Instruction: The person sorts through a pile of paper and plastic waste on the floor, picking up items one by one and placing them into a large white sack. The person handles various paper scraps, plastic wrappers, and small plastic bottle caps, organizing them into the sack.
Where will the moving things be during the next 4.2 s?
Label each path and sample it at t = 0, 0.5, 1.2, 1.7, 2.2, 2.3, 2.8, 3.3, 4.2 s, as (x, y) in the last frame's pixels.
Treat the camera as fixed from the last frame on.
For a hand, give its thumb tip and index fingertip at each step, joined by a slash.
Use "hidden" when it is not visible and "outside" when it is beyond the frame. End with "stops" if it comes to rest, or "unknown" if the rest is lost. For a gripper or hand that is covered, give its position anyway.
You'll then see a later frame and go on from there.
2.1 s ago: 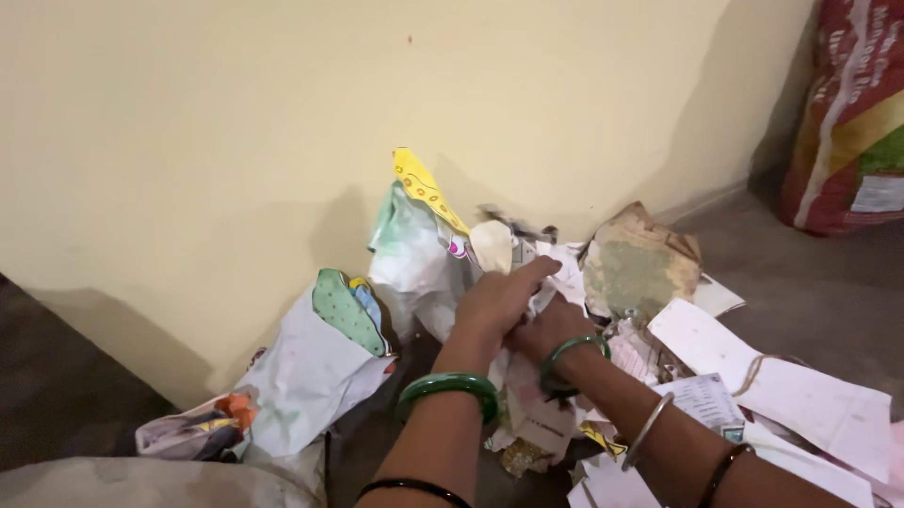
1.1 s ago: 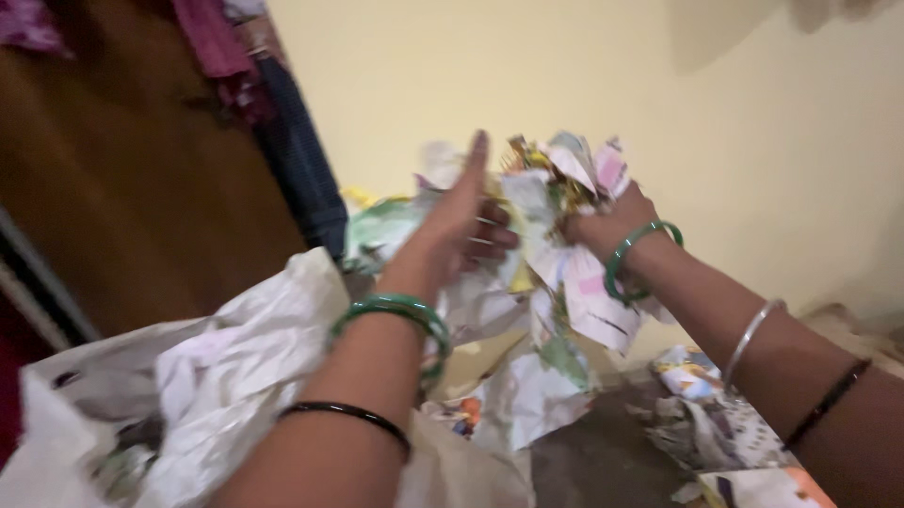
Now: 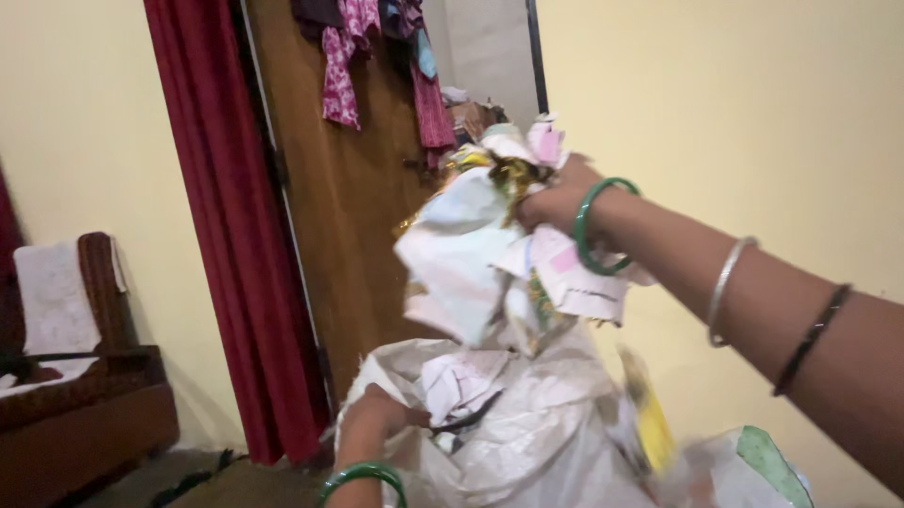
bunch of crumpled paper scraps: (501, 247) (447, 342) (444, 313) (425, 335) (441, 316) (479, 339) (456, 346) (464, 370) (499, 435)
large white sack: (501, 437) (530, 454) (505, 471) (471, 479) (431, 451) (427, 458) (433, 421) (490, 454) (496, 473)
left hand: (432, 415)/(385, 397) (412, 418)/(393, 405) (374, 368)/(365, 375) (321, 350)/(340, 350) (347, 299)/(378, 320) (353, 298)/(385, 317) (385, 324)/(364, 328) (460, 383)/(449, 306) (551, 402)/(481, 361)
right hand: (524, 220)/(543, 198) (460, 320)/(471, 292) (468, 309)/(460, 284) (470, 340)/(445, 328) (413, 373)/(414, 353) (419, 368)/(425, 353) (420, 400)/(417, 375) (515, 379)/(482, 334) (563, 352)/(578, 354)

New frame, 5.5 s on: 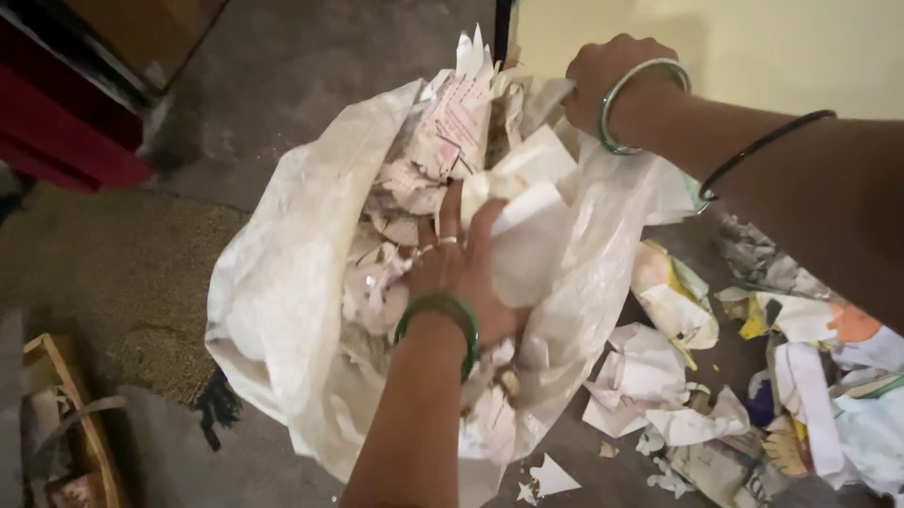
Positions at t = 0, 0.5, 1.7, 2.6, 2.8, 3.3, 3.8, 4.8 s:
bunch of crumpled paper scraps: (431, 275) (454, 255) (451, 254) (373, 300) (352, 315) (408, 247) (430, 238) (417, 328)
large white sack: (417, 296) (423, 278) (360, 326) (373, 273) (359, 265) (344, 282) (284, 292) (395, 318)
left hand: (527, 311)/(498, 195) (518, 312)/(502, 213) (255, 102)/(230, 70) (282, 172)/(270, 24) (258, 139)/(235, 69) (239, 20)/outside (195, 21)/outside (450, 428)/(465, 328)
right hand: (573, 99)/(586, 83) (566, 41)/outside (416, 310)/(383, 242) (327, 284)/(313, 163) (318, 294)/(294, 170) (349, 241)/(331, 206) (391, 288)/(376, 256) (559, 416)/(527, 413)

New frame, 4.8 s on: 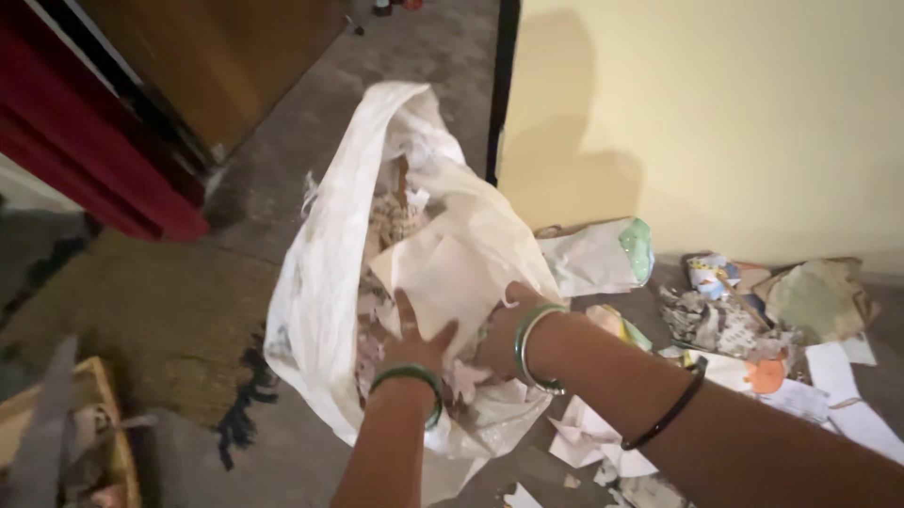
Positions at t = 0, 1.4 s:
bunch of crumpled paper scraps: (417, 339) (426, 412)
large white sack: (410, 296) (462, 364)
left hand: (439, 401)/(452, 332) (495, 192)/(444, 152)
right hand: (511, 372)/(492, 376) (626, 184)/(673, 117)

